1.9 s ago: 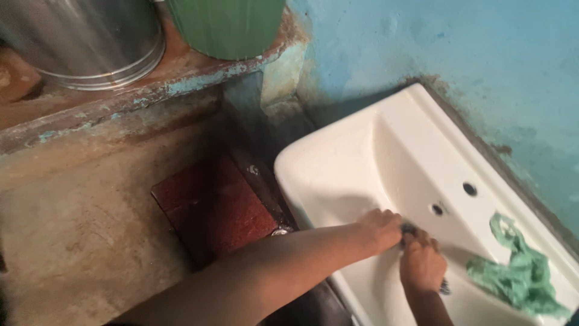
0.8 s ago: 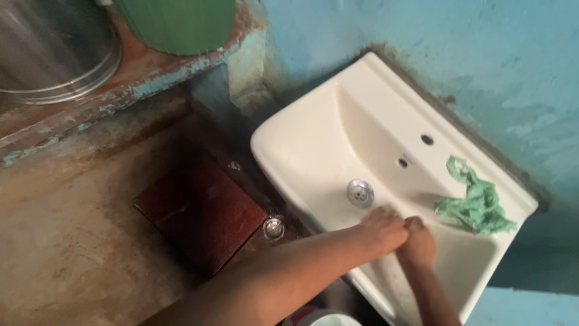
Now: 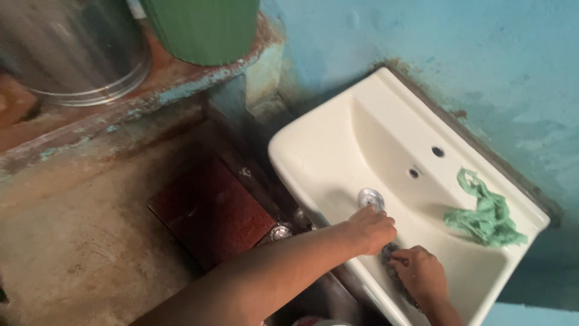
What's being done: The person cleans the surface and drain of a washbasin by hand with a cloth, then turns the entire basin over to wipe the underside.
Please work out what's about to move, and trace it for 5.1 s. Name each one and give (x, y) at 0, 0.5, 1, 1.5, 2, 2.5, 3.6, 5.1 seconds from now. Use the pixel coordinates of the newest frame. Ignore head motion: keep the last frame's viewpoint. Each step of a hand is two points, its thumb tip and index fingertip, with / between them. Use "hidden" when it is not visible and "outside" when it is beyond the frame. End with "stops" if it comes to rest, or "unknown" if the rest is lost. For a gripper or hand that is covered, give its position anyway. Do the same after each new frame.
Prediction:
steel wool scrubber: (391, 255) (336, 196) (345, 208) (341, 199) (348, 110) (356, 138) (361, 166) (342, 134)
left hand: (376, 246)/(379, 240) (329, 170)/(338, 163) (341, 161)/(350, 151) (338, 146)/(345, 138) (338, 129)/(333, 111) (330, 129)/(321, 117) (324, 128)/(316, 118) (321, 120)/(315, 109)
right hand: (392, 261)/(393, 254) (329, 173)/(334, 173) (336, 190)/(338, 185) (333, 176)/(335, 172) (347, 121)/(351, 111) (362, 130)/(364, 126) (363, 162)/(367, 157) (344, 133)/(350, 120)

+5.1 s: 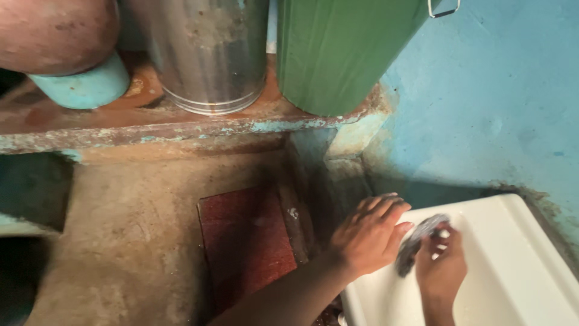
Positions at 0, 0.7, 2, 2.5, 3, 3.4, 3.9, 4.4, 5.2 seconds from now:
steel wool scrubber: (419, 237) (416, 214) (438, 213) (414, 214) (430, 218) (360, 221) (347, 219) hidden hidden
left hand: (408, 226)/(404, 206) (406, 225)/(402, 199) (405, 222)/(402, 196) (403, 221)/(400, 196) (406, 212)/(405, 190) (325, 197)/(321, 183) (325, 201)/(322, 190) (368, 221)/(365, 207) (404, 248)/(403, 236)
right hand: (424, 237)/(436, 225) (420, 231)/(419, 207) (446, 214)/(443, 198) (420, 229)/(416, 211) (433, 216)/(433, 198) (365, 234)/(364, 215) (347, 229)/(345, 210) (353, 254)/(350, 224) (358, 283)/(371, 267)

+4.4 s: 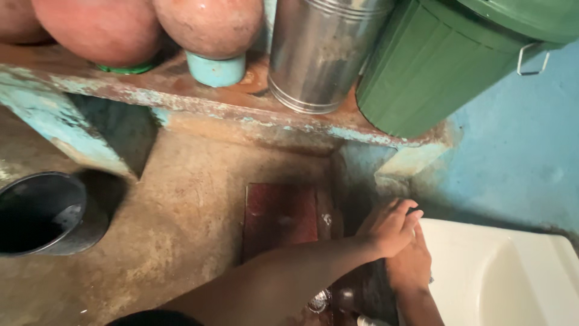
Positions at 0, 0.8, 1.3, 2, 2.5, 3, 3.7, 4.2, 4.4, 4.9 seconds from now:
left hand: (418, 212)/(414, 204) (443, 240)/(442, 234) (421, 259)/(425, 259) outside outside outside outside outside outside outside
right hand: (392, 245)/(393, 221) (393, 267)/(405, 259) (397, 263)/(405, 258) outside outside outside outside outside outside outside

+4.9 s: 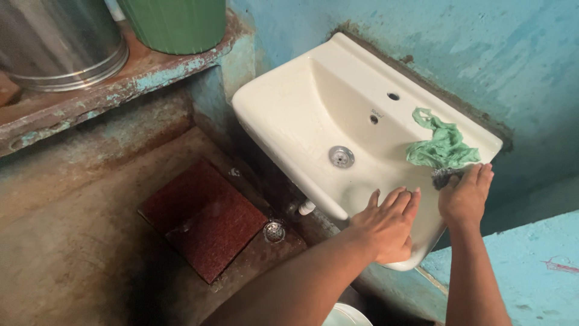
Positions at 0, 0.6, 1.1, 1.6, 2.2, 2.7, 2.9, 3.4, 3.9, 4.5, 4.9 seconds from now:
steel wool scrubber: (445, 177) (457, 203) (452, 210) (462, 192) (438, 220) (469, 172) (478, 173) (474, 180) (479, 172) (464, 193) (474, 178)
left hand: (405, 239)/(414, 190) (405, 240)/(419, 195) (404, 237)/(415, 192) (407, 240)/(422, 197) (407, 237)/(420, 196) (410, 237)/(425, 194) (408, 236)/(422, 194) (411, 239)/(424, 197) stops
right hand: (453, 178)/(479, 165) (465, 211)/(451, 198) (461, 217)/(454, 198) (472, 200)/(467, 183) (446, 230)/(455, 225) (477, 176)/(489, 167) (485, 177)/(487, 168) (479, 182)/(469, 174) (476, 176)/(469, 164) (462, 195)/(450, 185) (473, 183)/(484, 174)

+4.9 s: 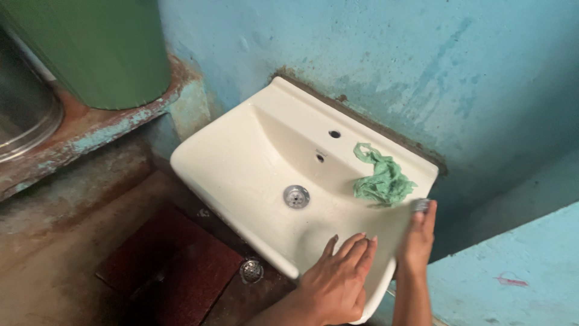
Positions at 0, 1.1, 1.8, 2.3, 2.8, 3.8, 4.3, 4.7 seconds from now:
steel wool scrubber: (420, 206) (406, 204) (399, 221) (394, 233) hidden hidden hidden (410, 214)
left hand: (356, 287)/(368, 240) (358, 285)/(370, 239) (361, 281)/(369, 237) (362, 275)/(372, 235) (362, 265)/(366, 240) (340, 192)/(355, 191) (355, 260)/(354, 247) (358, 260)/(360, 245)
right hand: (418, 213)/(429, 201) (403, 217)/(415, 194) (379, 262)/(373, 248) (399, 227)/(388, 222) (371, 289)/(376, 258) (391, 230)/(406, 209) (395, 230)/(411, 204) (410, 212)/(430, 196)

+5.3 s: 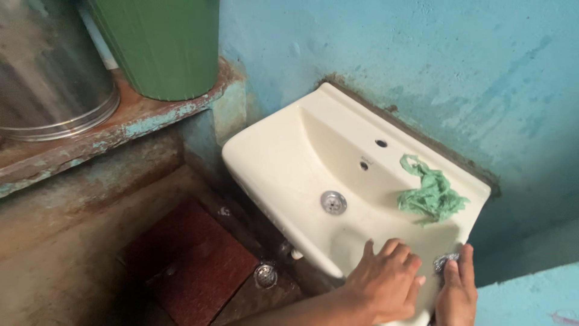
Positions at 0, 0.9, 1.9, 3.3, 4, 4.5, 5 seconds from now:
steel wool scrubber: (445, 264) (432, 269) (441, 248) (451, 278) (446, 270) (468, 223) (439, 246)
left hand: (418, 285)/(411, 267) (409, 287)/(406, 276) (404, 288)/(406, 274) (422, 301)/(420, 291) (418, 285)/(423, 275) (423, 288)/(425, 282) (413, 277)/(423, 266)
right hand: (453, 263)/(464, 248) (436, 263)/(457, 246) (444, 245)/(462, 228) (466, 278)/(462, 252) (458, 271)/(462, 250) (476, 222)/(488, 207) (440, 244)/(460, 228)

